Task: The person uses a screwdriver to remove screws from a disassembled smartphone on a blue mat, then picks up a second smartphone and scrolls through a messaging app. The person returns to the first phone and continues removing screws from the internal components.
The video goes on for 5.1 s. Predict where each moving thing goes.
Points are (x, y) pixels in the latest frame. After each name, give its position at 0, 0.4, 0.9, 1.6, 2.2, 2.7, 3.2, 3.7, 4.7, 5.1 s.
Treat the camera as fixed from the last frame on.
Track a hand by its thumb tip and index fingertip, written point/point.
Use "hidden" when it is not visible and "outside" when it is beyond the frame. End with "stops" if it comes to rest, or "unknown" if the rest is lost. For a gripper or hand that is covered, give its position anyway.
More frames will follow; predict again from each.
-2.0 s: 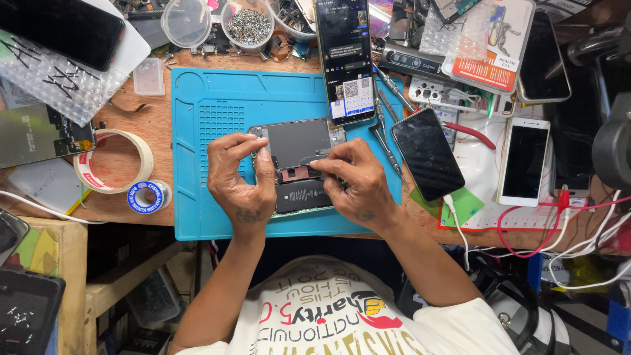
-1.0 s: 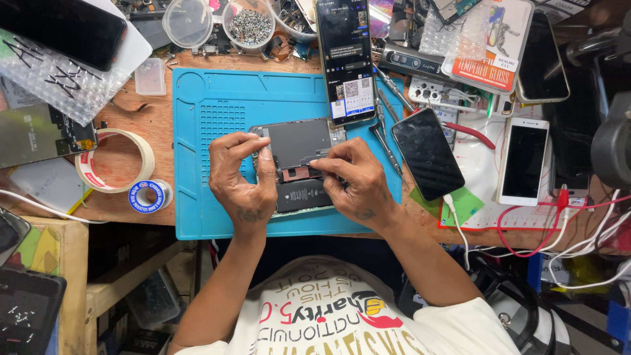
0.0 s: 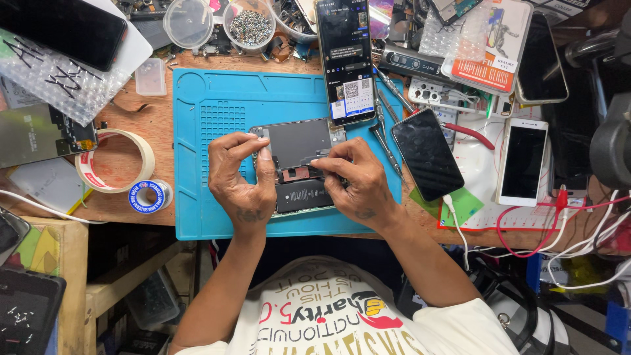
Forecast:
left hand: (264, 152)/(266, 143) (262, 152)/(266, 143) (263, 152)/(266, 143) (264, 152)/(266, 144) (265, 151)/(268, 142) (262, 152)/(264, 142) (261, 153)/(262, 143) (255, 158)/(257, 148) (294, 208)/(293, 194) (296, 206)/(294, 195)
right hand: (326, 173)/(316, 163) (327, 173)/(317, 162) (327, 172)/(318, 161) (326, 171)/(317, 161) (326, 170)/(316, 160) (329, 165)/(320, 154) (330, 166)/(322, 156) (327, 167)/(321, 156) (324, 196)/(308, 186) (326, 198)/(310, 188)

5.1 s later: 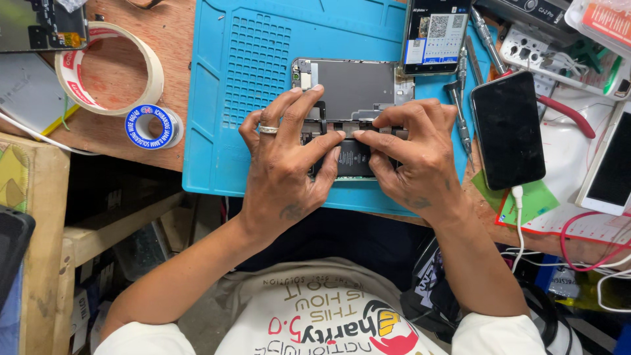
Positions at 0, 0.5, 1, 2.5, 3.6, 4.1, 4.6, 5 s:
left hand: (336, 156)/(337, 141) (334, 155)/(339, 138) (336, 157)/(343, 135) (336, 151)/(350, 128) stops
right hand: (372, 153)/(359, 135) (373, 149)/(361, 131) (371, 149)/(360, 130) (357, 142)/(354, 128) (370, 137)/(363, 124) (365, 138)/(361, 128) stops

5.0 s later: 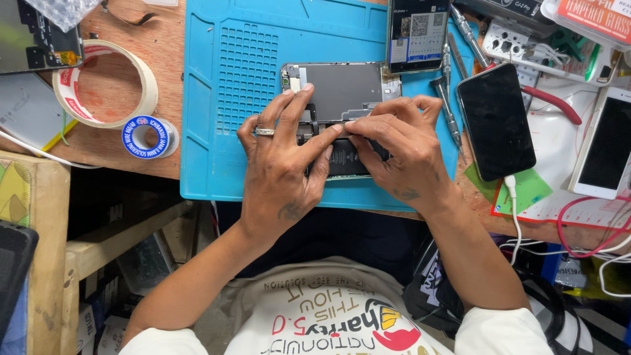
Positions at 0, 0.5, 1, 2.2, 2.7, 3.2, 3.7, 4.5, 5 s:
black-capped screwdriver: (448, 112) (448, 112) (448, 112) (466, 94) (467, 86) (436, 122) (433, 105) stops
blue-capped screwdriver: (467, 35) (467, 35) (467, 35) (467, 35) (467, 35) (467, 35) (467, 35) (472, 36) (485, 35)
left hand: (331, 152)/(339, 130) (329, 153)/(339, 130) (328, 153)/(337, 135) (316, 152)/(331, 136) stops
right hand: (350, 137)/(349, 127) (350, 138)/(348, 129) (349, 136)/(346, 128) (456, 96)/(453, 91) (448, 93)/(458, 85) (431, 127)/(444, 121) (442, 78)/(454, 57) (487, 58)/(488, 39) (463, 41)/(484, 36)

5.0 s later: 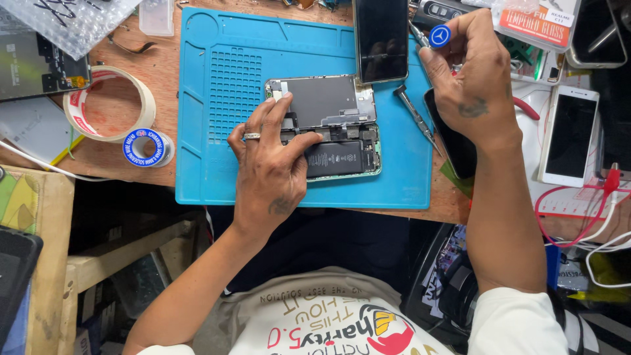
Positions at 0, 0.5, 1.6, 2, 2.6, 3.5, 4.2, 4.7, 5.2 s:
opened smartphone with hinged screen: (324, 126) (320, 127) (310, 126) (311, 126) stops
blue-capped screwdriver: (442, 41) (427, 40) (270, 23) (218, 17) (302, 142) (311, 140) (307, 140) (271, 129) (269, 129)
right hand: (428, 49)/(445, 44) (420, 62)/(484, 3) (243, 11)/outside (255, 14)/outside (360, 142)/(410, 106) (350, 150)/(365, 114) (349, 149)/(362, 112) (331, 141)/(336, 91) (322, 142)/(323, 93)

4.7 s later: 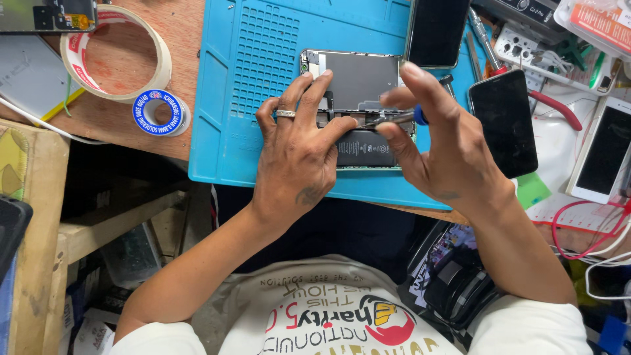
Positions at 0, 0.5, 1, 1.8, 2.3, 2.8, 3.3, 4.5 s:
opened smartphone with hinged screen: (357, 110) (356, 110) (357, 110) (360, 111) (357, 113) (352, 115) (344, 112) (354, 122)
blue-capped screwdriver: (398, 117) (396, 115) (393, 117) (409, 114) (434, 101) outside hidden (414, 117)
left hand: (331, 140)/(353, 125) (330, 142)/(354, 124) (333, 140)/(354, 125) (326, 139)/(341, 124) (317, 137)/(337, 113) (299, 128)/(309, 106) (295, 120)/(304, 99) (331, 123)/(317, 110)
right hand: (380, 130)/(412, 76) (371, 131)/(393, 76) (375, 136)/(398, 94) (378, 122)/(417, 78) (394, 106)/(474, 63) outside outside (388, 125)/(450, 91)

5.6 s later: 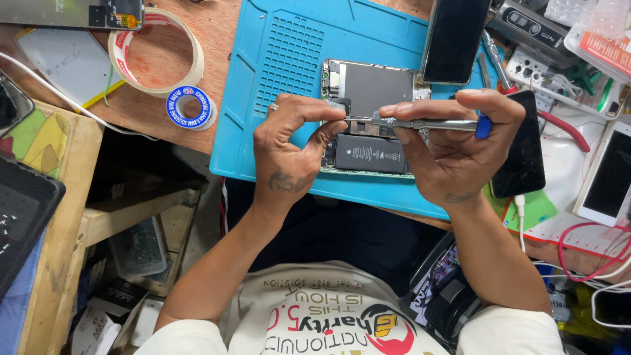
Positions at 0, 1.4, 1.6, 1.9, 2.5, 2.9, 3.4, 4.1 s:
blue-capped screwdriver: (429, 124) (436, 120) (435, 118) (442, 118) (437, 123) (437, 123) (452, 125) (429, 131)
right hand: (403, 130)/(462, 99) (408, 124)/(473, 88) (408, 125)/(470, 86) (417, 125)/(482, 88) (410, 126)/(474, 92) (411, 128)/(477, 90) (417, 130)/(482, 91) (403, 133)/(437, 96)

